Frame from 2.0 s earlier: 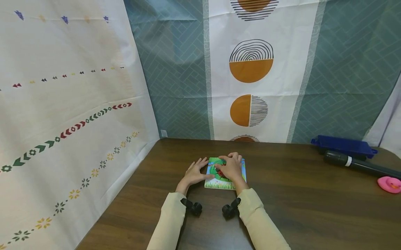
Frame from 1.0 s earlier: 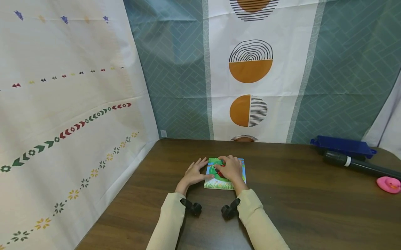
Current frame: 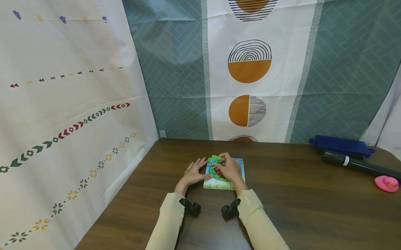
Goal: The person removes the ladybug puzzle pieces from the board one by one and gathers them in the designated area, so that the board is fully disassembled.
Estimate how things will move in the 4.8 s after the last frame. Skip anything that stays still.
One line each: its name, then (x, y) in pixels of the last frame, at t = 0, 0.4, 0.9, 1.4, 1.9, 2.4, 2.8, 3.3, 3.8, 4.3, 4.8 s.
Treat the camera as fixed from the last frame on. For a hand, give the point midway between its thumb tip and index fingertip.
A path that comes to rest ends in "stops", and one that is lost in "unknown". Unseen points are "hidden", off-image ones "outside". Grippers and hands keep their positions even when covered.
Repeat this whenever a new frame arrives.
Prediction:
green corner puzzle piece with antennae: (216, 160) (216, 160) (216, 159) (222, 152) (255, 151) (261, 159) (259, 161) stops
right hand: (215, 161) (216, 159) (217, 157) (224, 150) (257, 147) (263, 156) (262, 158) (263, 158) (240, 156) (219, 160) (216, 164)

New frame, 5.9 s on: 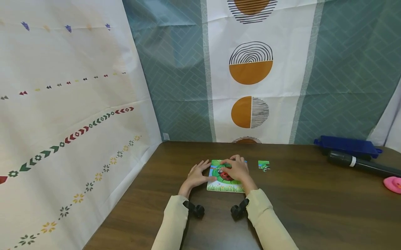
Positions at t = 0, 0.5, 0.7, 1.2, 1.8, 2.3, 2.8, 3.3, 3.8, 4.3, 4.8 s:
blue-green edge puzzle piece with red patch: (227, 165) (227, 165) (227, 165) (228, 163) (228, 164) (228, 162) (230, 160) (231, 156) (255, 150) (277, 155) (279, 164)
right hand: (219, 167) (219, 166) (221, 163) (223, 163) (224, 165) (224, 165) (225, 162) (229, 156) (253, 153) (277, 152) (279, 160)

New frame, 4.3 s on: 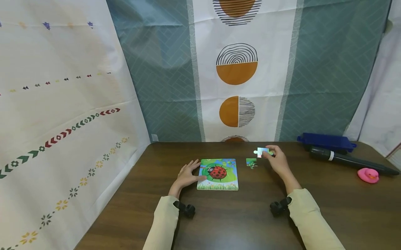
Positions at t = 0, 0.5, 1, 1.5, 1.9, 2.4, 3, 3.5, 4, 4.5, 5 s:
blue-green edge puzzle piece with red patch: (263, 152) (265, 161) stops
right hand: (263, 149) (265, 157) (265, 159) (264, 161) (264, 161) (257, 155) (223, 165) stops

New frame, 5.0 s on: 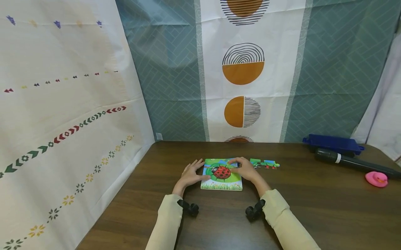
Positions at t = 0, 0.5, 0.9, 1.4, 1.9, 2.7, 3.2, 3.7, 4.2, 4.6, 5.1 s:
blue corner puzzle piece with green tab: (234, 164) (233, 157) (239, 154) (271, 151) (290, 160) (286, 165) stops
right hand: (227, 167) (230, 159) (236, 152) (271, 148) (290, 156) (284, 164) (285, 164) (270, 156) (228, 161) (215, 164) (213, 169)

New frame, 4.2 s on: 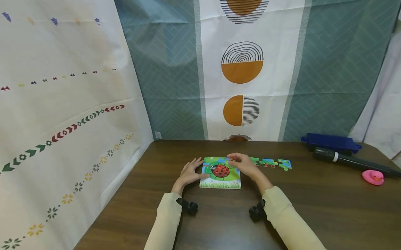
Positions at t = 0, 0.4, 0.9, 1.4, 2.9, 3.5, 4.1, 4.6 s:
green puzzle piece with ladybug face: (210, 170) (210, 170) (210, 170) (210, 170) (210, 169) (210, 167) (213, 163) (230, 157)
right hand: (227, 160) (214, 163) (212, 168) (210, 171) (210, 168) (211, 165) (214, 162) (232, 156)

